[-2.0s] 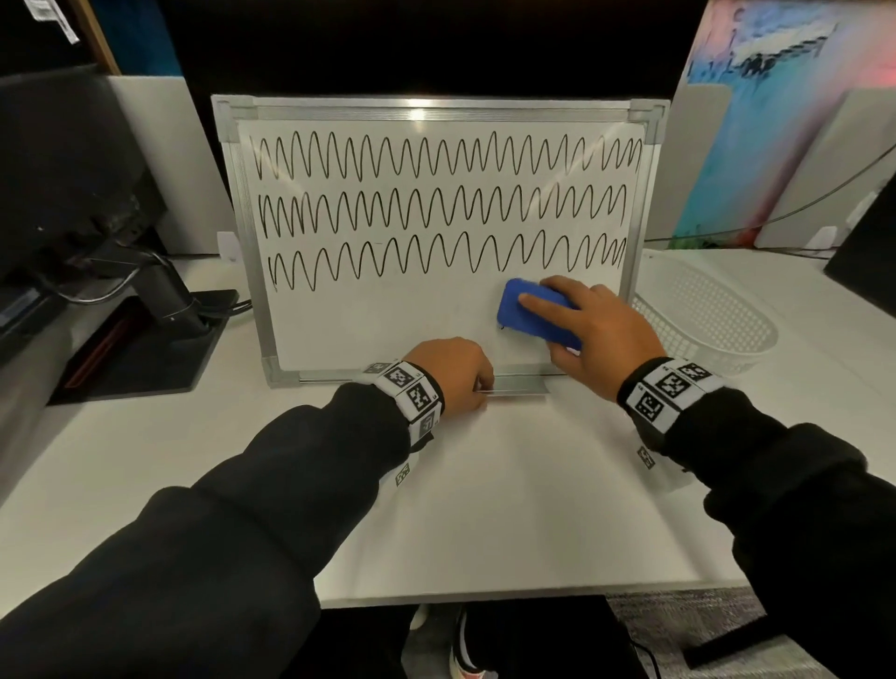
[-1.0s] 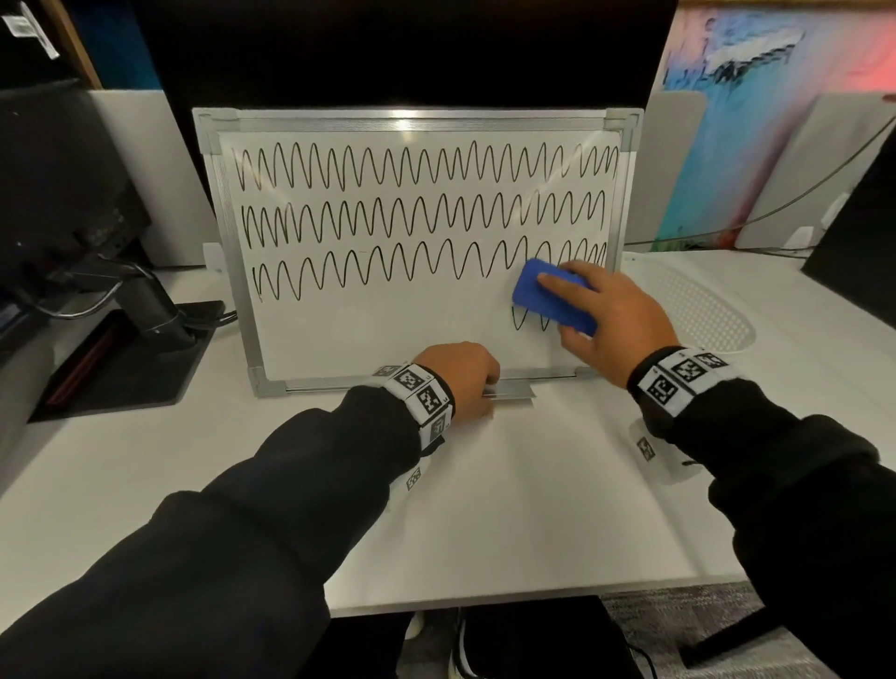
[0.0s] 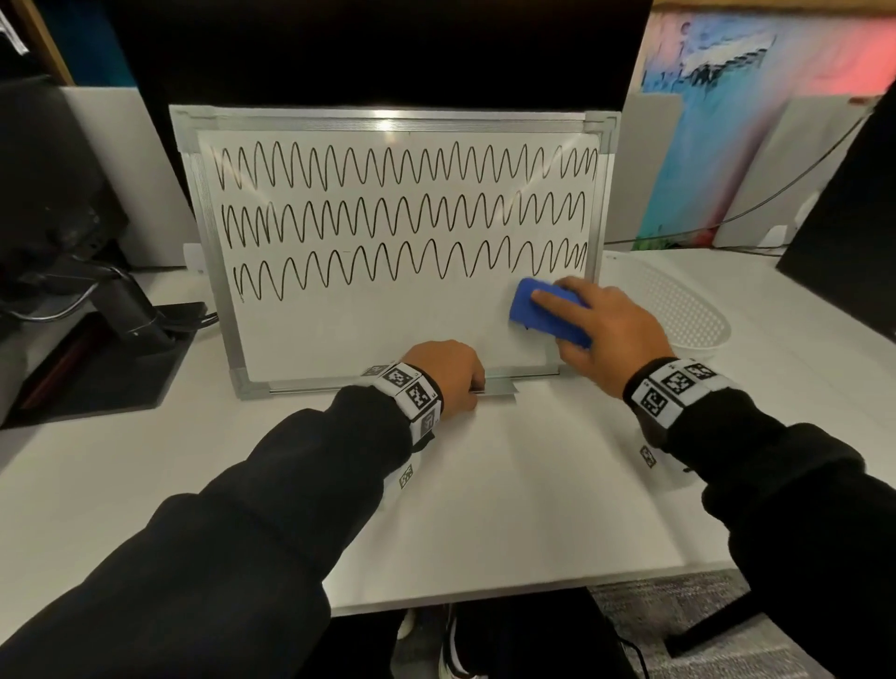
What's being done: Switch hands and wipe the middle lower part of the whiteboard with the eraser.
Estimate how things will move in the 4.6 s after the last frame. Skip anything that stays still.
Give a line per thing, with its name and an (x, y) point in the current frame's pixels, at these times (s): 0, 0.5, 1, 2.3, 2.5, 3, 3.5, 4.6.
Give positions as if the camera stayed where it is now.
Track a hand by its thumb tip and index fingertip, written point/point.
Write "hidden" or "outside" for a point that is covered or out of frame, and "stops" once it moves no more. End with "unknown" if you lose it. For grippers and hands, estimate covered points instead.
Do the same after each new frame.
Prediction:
blue whiteboard eraser: (550, 311) (553, 328) (547, 355) (556, 331) (555, 331) (547, 351) (568, 334) (573, 353)
left hand: (473, 393)/(477, 393) (475, 394)/(478, 393) (490, 394)/(496, 393) stops
right hand: (562, 349)/(540, 299) (567, 364)/(540, 316) (545, 386)/(534, 324) (555, 363)/(551, 299) (556, 363)/(548, 300) (546, 377)/(536, 311) (558, 358)/(568, 299) (564, 370)/(578, 316)

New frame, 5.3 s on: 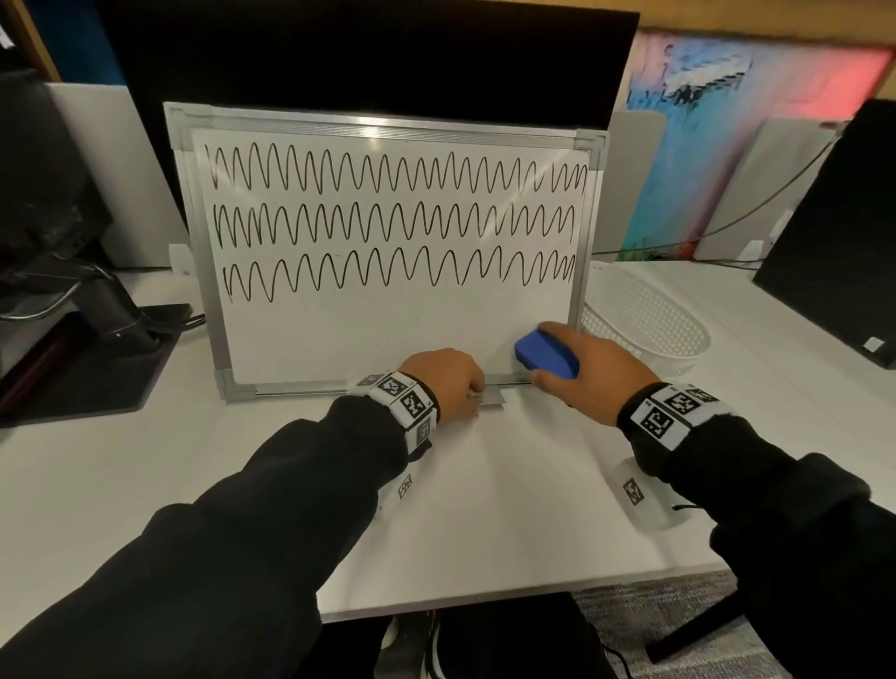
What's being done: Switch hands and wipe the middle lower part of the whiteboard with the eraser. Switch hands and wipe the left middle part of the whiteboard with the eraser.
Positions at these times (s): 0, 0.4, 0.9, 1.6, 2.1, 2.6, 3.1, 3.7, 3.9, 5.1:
blue whiteboard eraser: (547, 356) (436, 329) (305, 368) (183, 296) (201, 292) (202, 283) (220, 286) (218, 308) (193, 283) (269, 289)
left hand: (479, 400)/(481, 390) (450, 377)/(423, 310) (331, 381)/(299, 328) (182, 329)/(174, 266) (185, 324)/(198, 261) (187, 314)/(197, 252) (204, 314)/(215, 255) (207, 337)/(220, 277) (191, 315)/(187, 252) (265, 315)/(263, 254)
right hand: (535, 371)/(545, 321) (432, 334)/(446, 274) (312, 348)/(320, 326) (347, 405)/(351, 398) (351, 405)/(353, 399) stops

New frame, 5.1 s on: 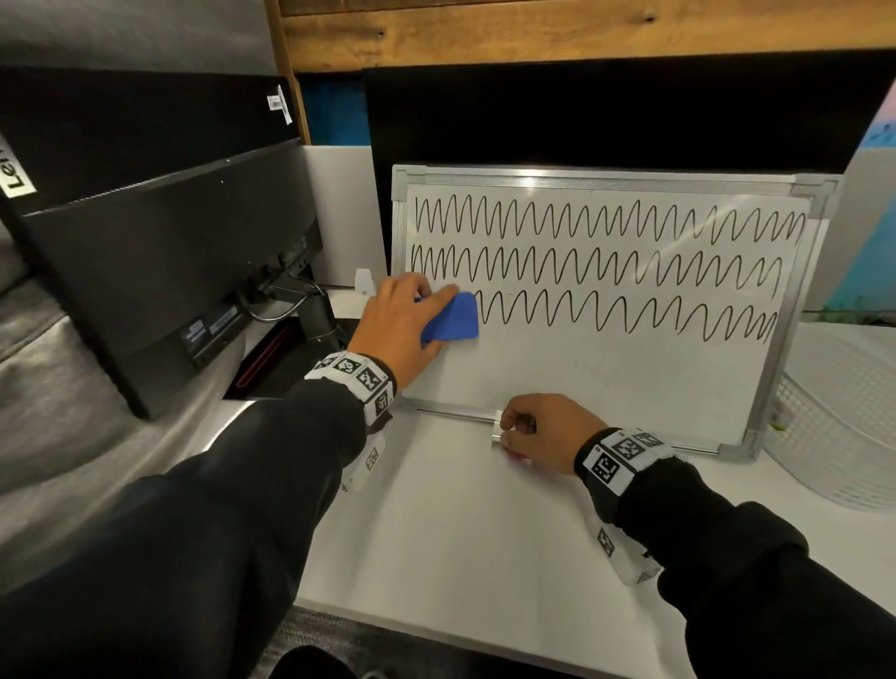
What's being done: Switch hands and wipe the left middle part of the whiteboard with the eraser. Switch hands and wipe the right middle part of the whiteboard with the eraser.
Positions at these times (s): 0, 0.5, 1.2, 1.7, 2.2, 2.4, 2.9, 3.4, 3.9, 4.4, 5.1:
blue whiteboard eraser: (445, 318) (459, 323) (479, 321) (484, 319) (496, 304) (501, 305) (519, 310) (549, 366) (576, 347) (581, 344) (605, 332)
left hand: (438, 340)/(445, 287) (453, 348)/(464, 291) (473, 345)/(486, 289) (480, 345)/(490, 289) (491, 332)/(500, 275) (494, 334)/(505, 278) (510, 334)/(525, 278) (541, 385)/(547, 339) (542, 401)/(523, 372) (555, 454)/(552, 443) (558, 458)/(550, 444)
right hand: (508, 435)/(508, 432) (552, 444)/(539, 432) (552, 446)/(538, 430) (551, 445)/(538, 431) (551, 444)/(538, 430) (552, 443)/(538, 430) (552, 446)/(539, 431) (573, 389)/(596, 347) (576, 387)/(585, 331) (569, 381)/(576, 320) (590, 369)/(605, 308)

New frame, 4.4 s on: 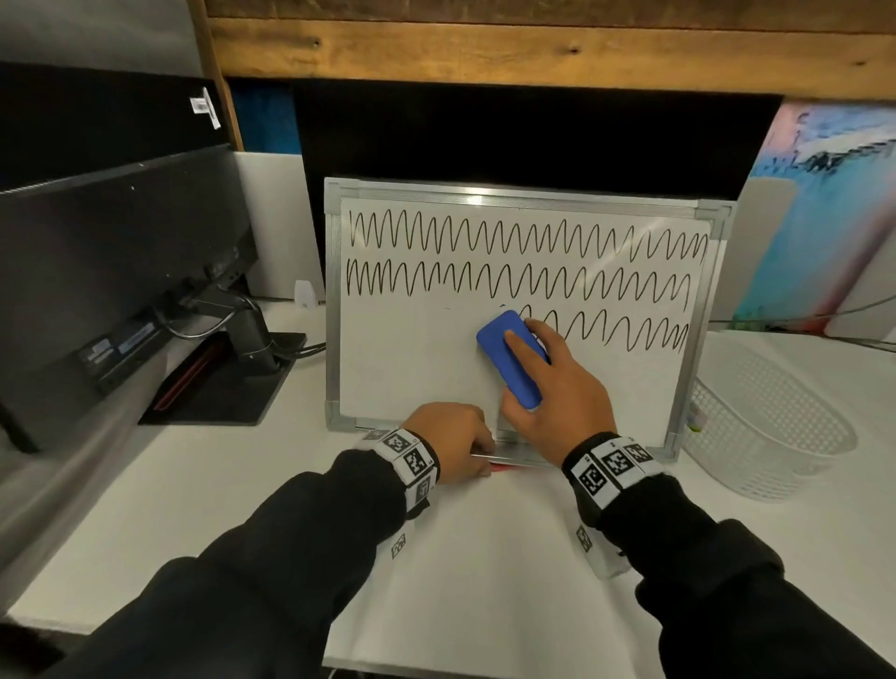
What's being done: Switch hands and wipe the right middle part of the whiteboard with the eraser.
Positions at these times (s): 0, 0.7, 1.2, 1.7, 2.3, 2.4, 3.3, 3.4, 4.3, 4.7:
blue whiteboard eraser: (515, 357) (537, 345) (531, 342) (554, 352) (569, 368) (573, 381) (585, 347) (577, 367) (598, 366) (614, 352)
right hand: (504, 394)/(511, 334) (524, 381)/(537, 321) (519, 376)/(533, 319) (546, 388)/(556, 328) (560, 399)/(569, 340) (567, 411)/(572, 351) (569, 371)/(589, 310) (564, 390)/(582, 330) (586, 382)/(607, 326) (600, 366)/(626, 314)

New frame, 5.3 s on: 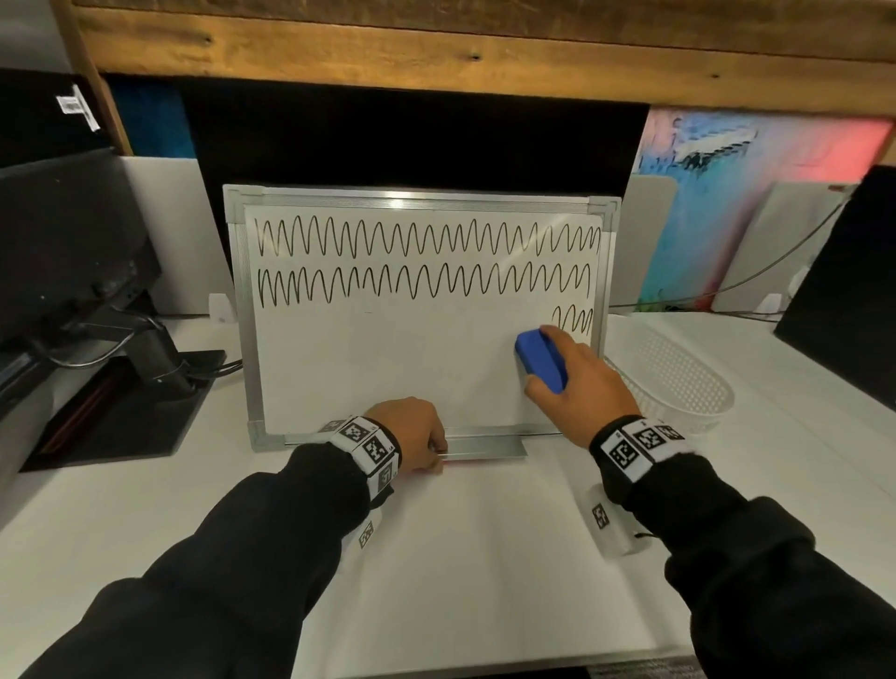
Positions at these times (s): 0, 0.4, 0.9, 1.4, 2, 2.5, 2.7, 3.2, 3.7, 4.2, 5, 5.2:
blue whiteboard eraser: (542, 360) (548, 359) (571, 341) (587, 328) (587, 334) (608, 299) (602, 293) (601, 296) (597, 282) (616, 272) (577, 282) (588, 268)
right hand: (530, 375)/(546, 325) (537, 373)/(557, 324) (559, 352)/(582, 308) (574, 338)/(598, 295) (573, 354)/(602, 310) (609, 325)/(615, 267) (605, 319)/(600, 262) (607, 319)/(595, 265) (604, 309)/(595, 257) (622, 302)/(609, 251) (584, 311)/(571, 254) (588, 300)/(582, 243)

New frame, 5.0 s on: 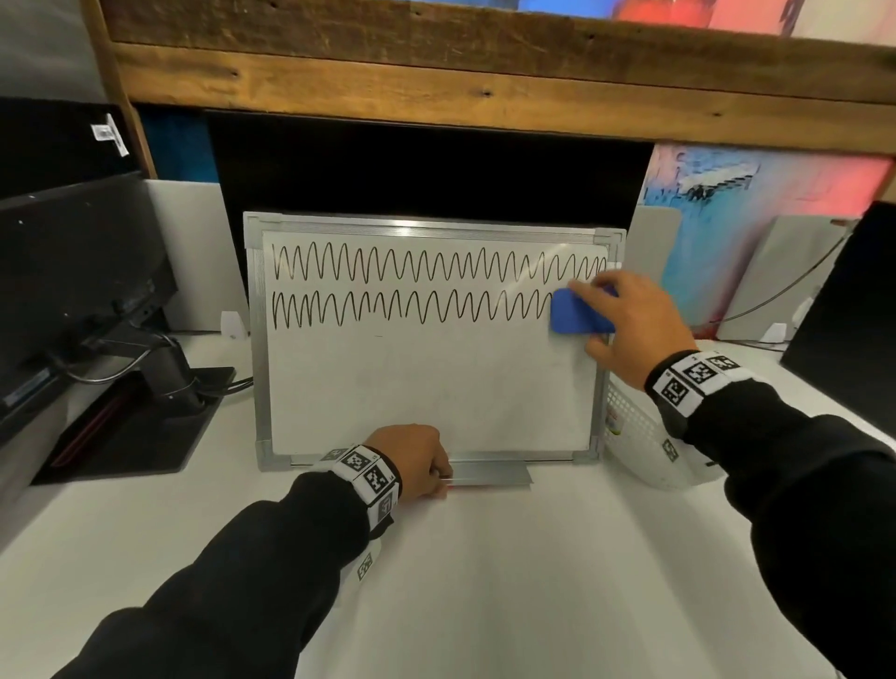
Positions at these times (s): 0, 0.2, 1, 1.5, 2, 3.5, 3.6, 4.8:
blue whiteboard eraser: (584, 312) (595, 299) (550, 325) (536, 319) (538, 305) (498, 329) (509, 302) (494, 296)
left hand: (448, 484)/(448, 469) (448, 483)/(449, 470) (446, 479)/(449, 471) (448, 483)/(449, 472) (450, 483)/(451, 469) (450, 472)/(449, 466) (437, 437)/(437, 433) (240, 404)/(259, 414)
right hand: (591, 341)/(578, 285) (594, 330)/(589, 274) (566, 347)/(546, 295) (550, 344)/(533, 292) (546, 335)/(531, 281) (516, 350)/(491, 300) (519, 335)/(502, 282) (503, 330)/(477, 286)

